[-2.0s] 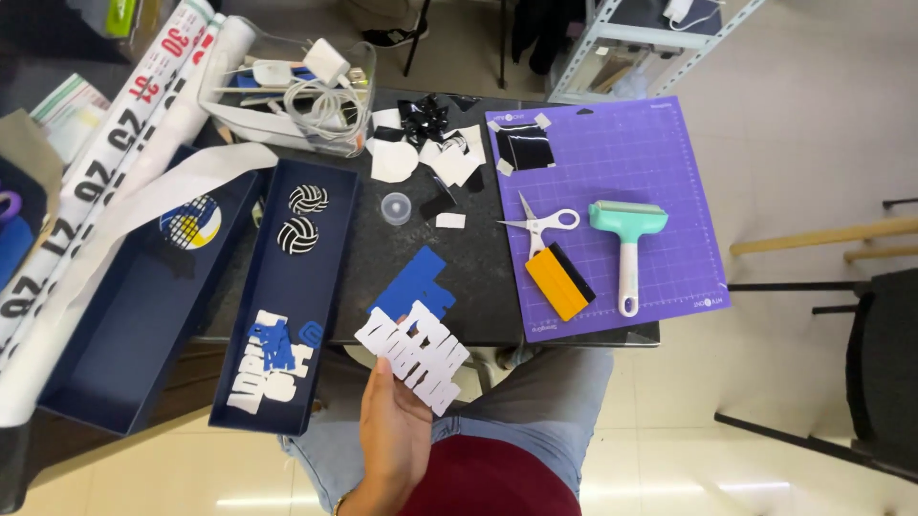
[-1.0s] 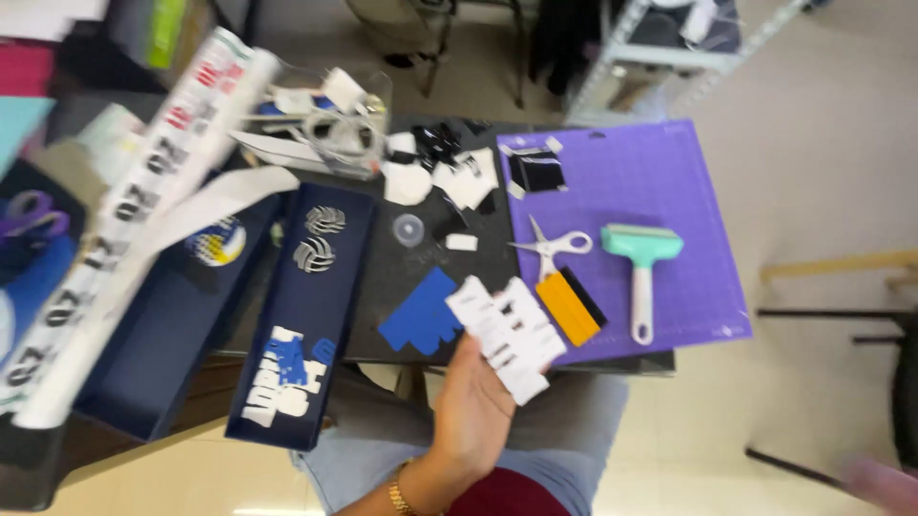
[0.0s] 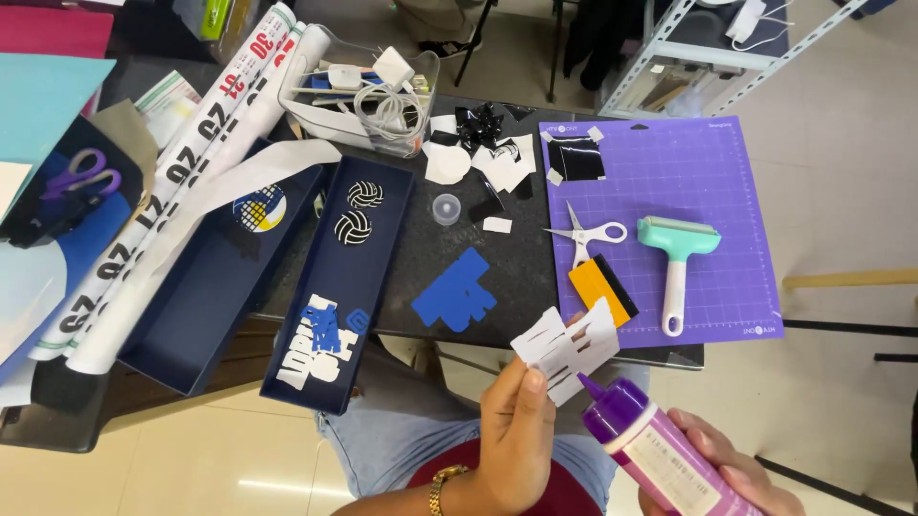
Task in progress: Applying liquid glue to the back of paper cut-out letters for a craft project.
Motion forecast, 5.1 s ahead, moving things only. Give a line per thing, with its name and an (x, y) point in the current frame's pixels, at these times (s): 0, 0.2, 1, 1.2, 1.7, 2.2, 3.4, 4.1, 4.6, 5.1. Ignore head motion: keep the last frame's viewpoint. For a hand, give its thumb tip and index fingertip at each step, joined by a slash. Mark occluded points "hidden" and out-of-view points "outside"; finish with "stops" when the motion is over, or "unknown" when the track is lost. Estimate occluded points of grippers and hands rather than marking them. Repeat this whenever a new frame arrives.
white paper letter cut-out: (568, 348) (578, 359) (576, 360) (578, 363) (578, 362) (581, 365) (514, 333) (535, 292) stops
purple tacky glue bottle: (667, 459) (648, 460) (616, 464) (624, 459) (633, 454) (646, 449) (796, 446) (764, 394) (770, 358) (783, 375)
clear plastic bottle cap: (446, 209) (446, 209) (446, 209) (446, 209) (446, 209) (446, 209) (446, 209) (446, 209) (485, 229) (637, 368)
left hand: (533, 375)/(567, 337) (538, 390)/(573, 340) (534, 394)/(575, 343) (531, 400)/(564, 343) (537, 395)/(568, 343) (537, 394)/(574, 345) (481, 332)/(505, 310) (546, 300)/(506, 241) (495, 246)/(487, 218) (642, 408)/(630, 348)
right hand: outside/(706, 445) (636, 505)/(685, 437) outside/(664, 458) (626, 503)/(668, 461) (640, 504)/(675, 451) (651, 497)/(678, 450) (808, 450)/(857, 427) (873, 420)/(776, 384) (842, 345)/(799, 332) (846, 377)/(818, 342)

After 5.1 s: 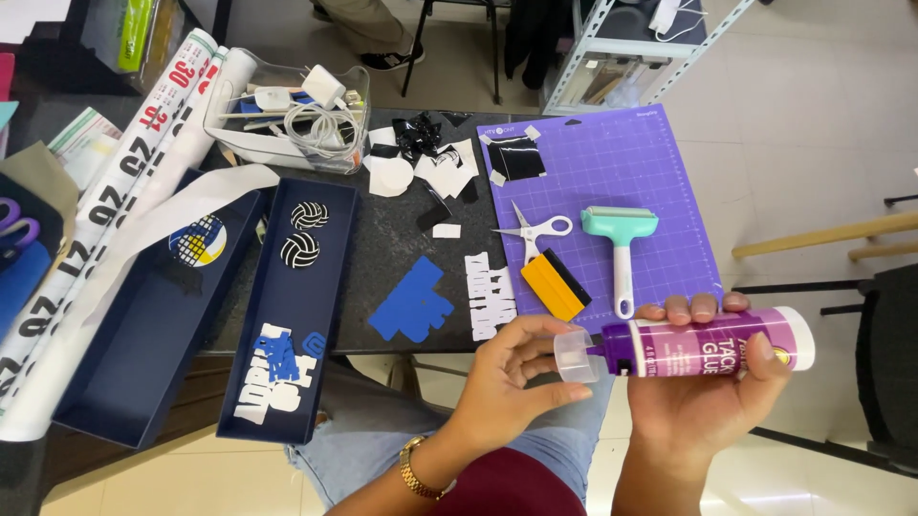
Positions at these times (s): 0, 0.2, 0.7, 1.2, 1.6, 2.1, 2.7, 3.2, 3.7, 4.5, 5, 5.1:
white paper letter cut-out: (489, 295) (489, 295) (489, 295) (489, 295) (489, 295) (489, 295) (489, 295) (489, 295) (489, 295) (486, 300) (458, 301) (458, 304)
purple tacky glue bottle: (703, 345) (689, 350) (586, 296) (587, 317) (606, 339) (671, 314) (729, 393) (574, 329) (732, 333) (740, 345) (726, 368) (721, 373)
clear plastic bottle cap: (575, 357) (567, 360) (514, 346) (510, 370) (555, 381) (587, 276) (707, 332) (498, 340) (391, 228) stops
left hand: (585, 395)/(569, 338) (577, 395)/(565, 340) (533, 367)/(517, 320) (528, 367)/(527, 373) (541, 394)/(548, 393) (464, 345)/(446, 309) (410, 336)/(387, 301) (537, 367)/(517, 308) (412, 234)/(392, 211) (472, 281)/(465, 266) (420, 316)/(420, 316) (398, 334)/(404, 338)
right hand: (753, 340)/(729, 310) (737, 346)/(716, 316) (599, 287)/(605, 246) (582, 287)/(601, 281) (622, 312)/(619, 306) (592, 276)/(618, 266) (567, 296)/(593, 286) (604, 324)/(606, 297) (818, 324)/(762, 314) (824, 331)/(773, 325) (802, 354)/(754, 347) (794, 359)/(749, 355)

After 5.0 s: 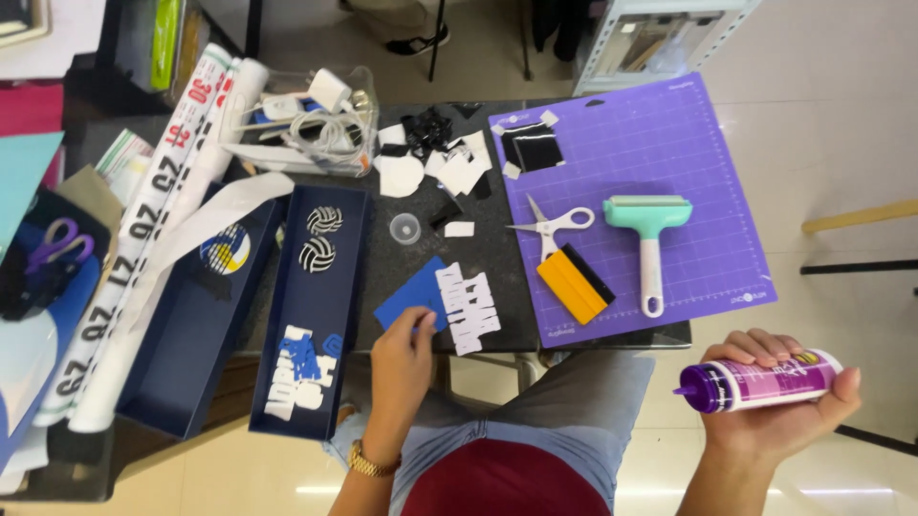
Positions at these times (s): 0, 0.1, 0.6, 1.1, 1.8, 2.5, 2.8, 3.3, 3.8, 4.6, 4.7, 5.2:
white paper letter cut-out: (466, 305) (468, 308) (482, 320) (497, 335) (505, 329) (496, 366) (492, 370) (487, 375) (500, 387) (497, 386) (490, 387) (488, 388)
purple tacky glue bottle: (759, 381) (753, 386) (659, 364) (650, 362) (638, 394) (648, 471) (645, 467) (640, 464) (662, 458) (645, 459) (628, 463) (657, 459)
left hand: (432, 318)/(433, 318) (411, 336)/(419, 339) (473, 361)/(473, 370) (501, 362)/(513, 363) (521, 356)/(530, 355) (519, 409)/(530, 399) (514, 409)/(523, 393) (513, 407)/(515, 376) (514, 412)/(518, 379) (512, 412)/(515, 380) (509, 410)/(514, 379) (507, 413)/(507, 376)
right hand: (850, 370)/(794, 359) (841, 376)/(787, 367) (678, 374)/(676, 341) (657, 375)/(663, 333) (620, 417)/(654, 370) outside/(693, 469) outside/(687, 467) (625, 511)/(667, 461) (642, 498)/(706, 461) (624, 497)/(688, 466) (619, 506)/(674, 467) (641, 497)/(718, 469)

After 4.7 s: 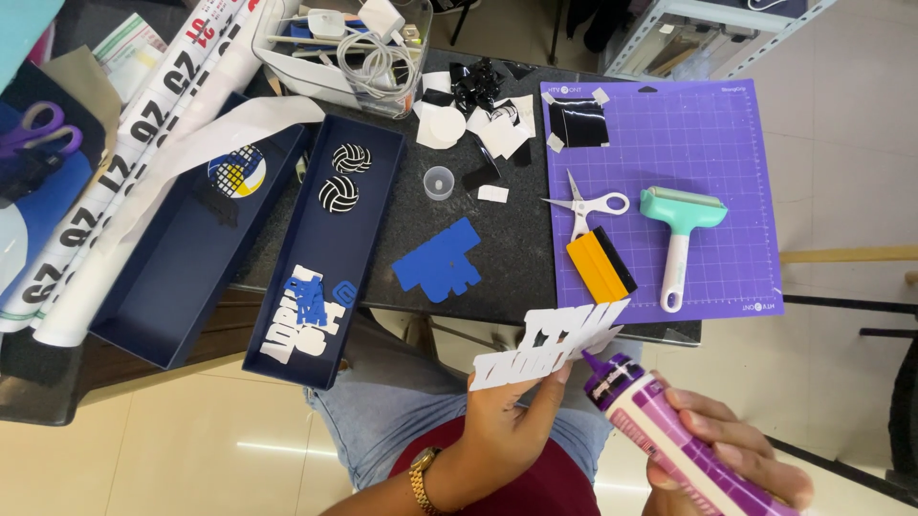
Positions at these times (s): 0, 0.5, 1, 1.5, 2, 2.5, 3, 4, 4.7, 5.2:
white paper letter cut-out: (549, 345) (549, 346) (548, 346) (542, 339) (551, 339) (572, 337) (573, 352) (569, 398) (572, 396) (574, 406)
purple tacky glue bottle: (674, 437) (698, 437) (711, 432) (694, 440) (714, 437) (793, 381) (729, 369) (736, 482) (714, 483) (737, 466)
left hand: (565, 371)/(573, 341) (565, 374)/(568, 337) (563, 373)/(571, 337) (564, 368)/(572, 339) (568, 371)/(580, 359) (578, 390)/(569, 331) (537, 386)/(541, 312) (548, 446)/(558, 374) (556, 451)/(565, 375) (557, 455)/(568, 383)
right hand: (656, 478)/(731, 445) (674, 473)/(766, 452) (682, 465)/(762, 435) (664, 469)/(761, 454) (686, 463)/(803, 460) (863, 399)/(782, 350) (788, 362)/(721, 332) outside/(766, 450) outside/(760, 464) outside/(757, 433)

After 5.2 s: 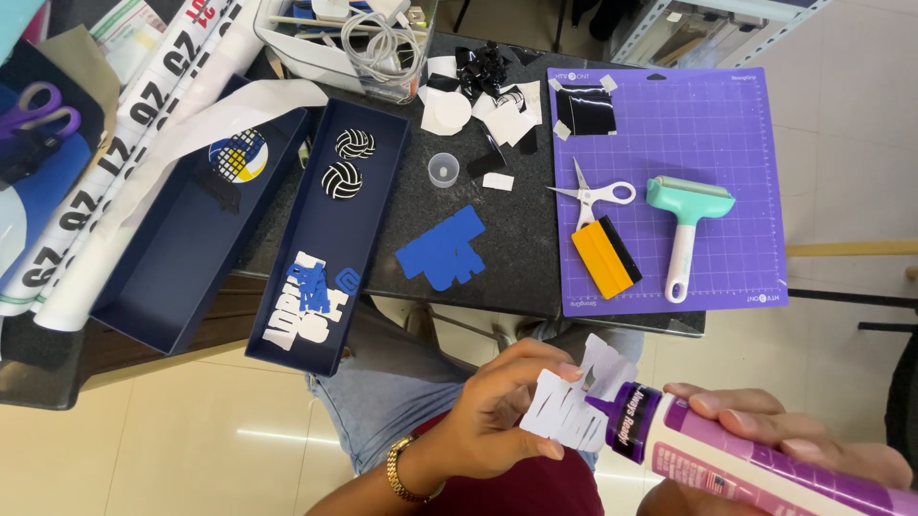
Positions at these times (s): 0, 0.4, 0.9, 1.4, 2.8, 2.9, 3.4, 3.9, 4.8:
purple tacky glue bottle: (739, 459) (701, 477) (742, 456) (735, 460) (700, 470) (703, 466) (737, 451) (733, 456) (727, 461)
left hand: (559, 446)/(571, 374) (564, 445)/(573, 371) (569, 456)/(576, 380) (573, 456)/(581, 378) (577, 448)/(592, 376) (580, 448)/(594, 379) (583, 454)/(597, 382) (581, 455)/(595, 383) (574, 450)/(589, 379)
right hand: outside/(760, 426) outside/(760, 466) (752, 513)/(727, 411) outside/(736, 425) outside/(733, 445) outside/(706, 423) (766, 492)/(741, 402) (759, 497)/(732, 406) (760, 515)/(729, 421)

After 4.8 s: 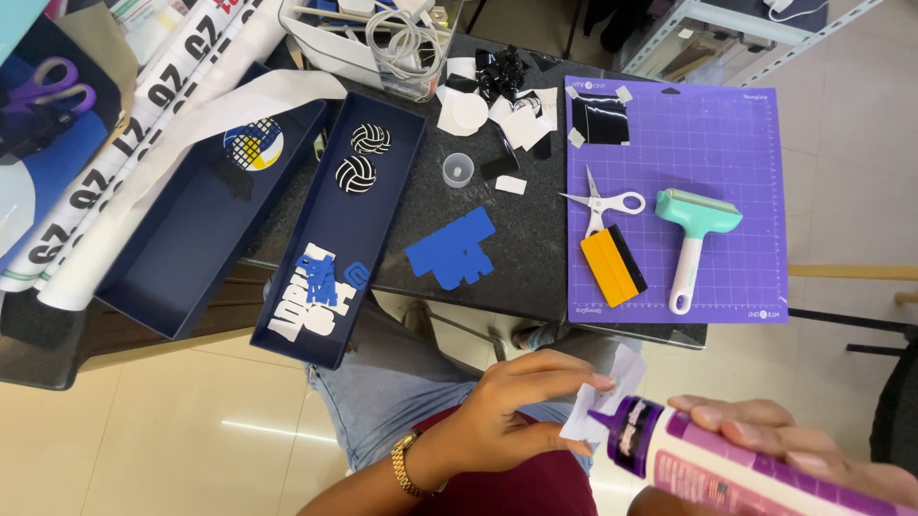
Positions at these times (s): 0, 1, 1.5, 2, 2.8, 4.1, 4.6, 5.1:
white paper letter cut-out: (601, 397) (599, 385) (599, 387) (595, 402) (584, 395) (247, 357) (210, 367) (258, 336)
purple tacky glue bottle: (734, 469) (730, 474) (720, 469) (805, 469) (714, 469) (522, 209) (479, 131) (460, 133)
left hand: (588, 450)/(605, 381) (588, 442)/(590, 372) (589, 443)/(592, 375) (571, 460)/(574, 385) (572, 445)/(573, 379) (214, 410)/(209, 345) (182, 413)/(165, 359) (257, 379)/(228, 332)
right hand: outside/(738, 429) outside/(728, 437) outside/(730, 436) outside/(856, 442) (774, 511)/(758, 435) (515, 182)/(521, 172) (460, 121)/(496, 104) (436, 138)/(469, 109)

